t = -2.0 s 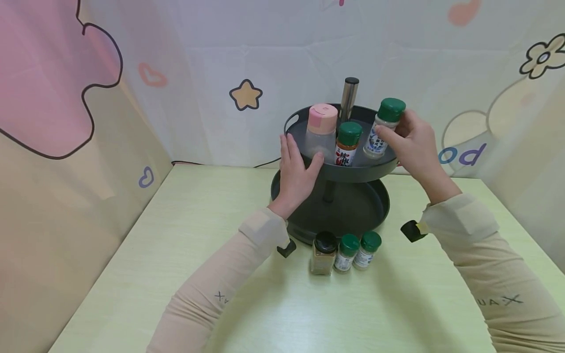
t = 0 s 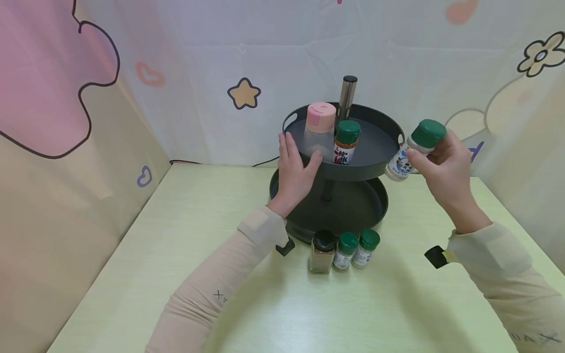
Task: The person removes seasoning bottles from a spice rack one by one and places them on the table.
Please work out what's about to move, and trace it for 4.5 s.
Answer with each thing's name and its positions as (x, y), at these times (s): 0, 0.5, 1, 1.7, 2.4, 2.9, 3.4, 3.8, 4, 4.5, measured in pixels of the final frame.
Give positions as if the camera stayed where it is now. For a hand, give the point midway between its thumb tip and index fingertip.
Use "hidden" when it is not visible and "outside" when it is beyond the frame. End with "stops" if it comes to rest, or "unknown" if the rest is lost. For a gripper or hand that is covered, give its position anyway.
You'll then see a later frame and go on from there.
green-capped spice bottle with blue and white label: (413, 150) (414, 163) (410, 178) (403, 196) (399, 211) (397, 218) (395, 224) (392, 228) (390, 230) (385, 235)
right hand: (406, 145) (407, 158) (404, 174) (397, 192) (394, 206) (392, 213) (388, 218) (383, 223) (381, 225) (377, 230)

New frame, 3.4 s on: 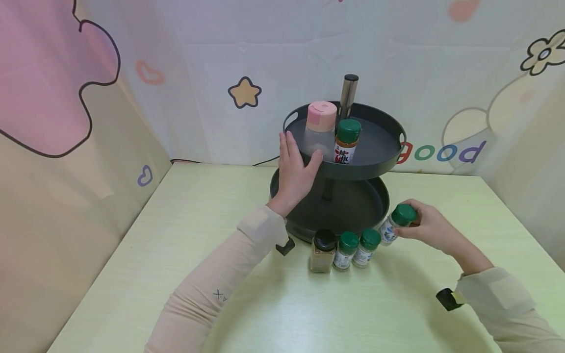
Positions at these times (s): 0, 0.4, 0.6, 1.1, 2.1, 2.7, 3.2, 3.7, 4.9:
green-capped spice bottle with blue and white label: (396, 224) (393, 227) (391, 229) (386, 235) (384, 239) (381, 239) stops
right hand: (390, 218) (384, 222) (382, 225) (378, 230) (375, 233) (373, 233) (375, 226) (382, 197) (352, 144)

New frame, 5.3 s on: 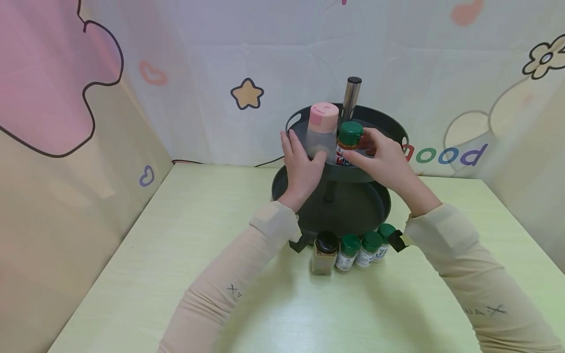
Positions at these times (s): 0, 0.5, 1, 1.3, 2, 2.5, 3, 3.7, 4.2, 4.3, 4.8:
green-capped bottle of red spice: (348, 144) (349, 144) (349, 145) (350, 144) (353, 143) (357, 141) (359, 138) (366, 134) (372, 135) (374, 136) (383, 141)
right hand: (346, 145) (342, 147) (342, 147) (343, 146) (348, 143) (350, 139) (353, 135) (360, 127) (366, 127) (368, 128) (377, 132)

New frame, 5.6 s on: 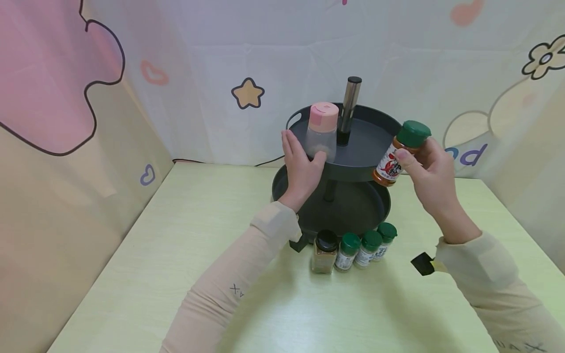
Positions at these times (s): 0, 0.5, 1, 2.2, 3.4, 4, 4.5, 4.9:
green-capped bottle of red spice: (400, 153) (408, 160) (413, 171) (417, 196) (416, 221) (410, 232) (405, 236) (402, 239)
right hand: (392, 145) (402, 151) (406, 162) (410, 188) (409, 213) (401, 225) (396, 231) (393, 233)

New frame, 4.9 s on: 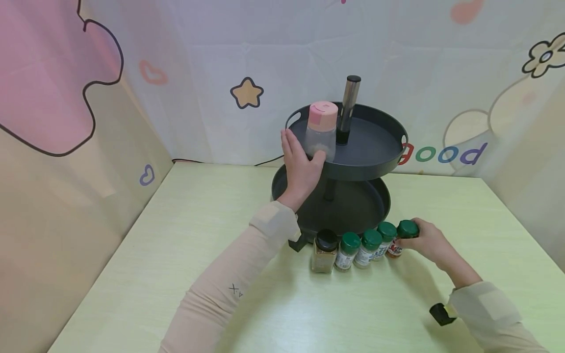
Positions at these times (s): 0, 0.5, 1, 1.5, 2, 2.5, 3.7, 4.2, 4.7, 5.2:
right hand: (392, 232) (391, 234) (391, 232) (398, 221) (400, 209) (401, 189) (377, 153) (360, 146) (348, 141) (335, 140)

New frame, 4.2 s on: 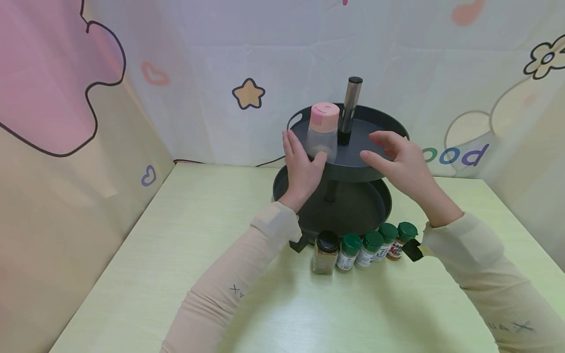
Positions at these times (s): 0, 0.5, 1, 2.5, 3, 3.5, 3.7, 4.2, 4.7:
translucent bottle with pink cap: (323, 131) (323, 131) (323, 131) (323, 132) (325, 131) (329, 130) (332, 129) (336, 126) (344, 121)
right hand: (362, 147) (349, 142) (337, 140) (320, 135) (323, 135) (327, 132) (330, 130) (335, 125) (341, 118)

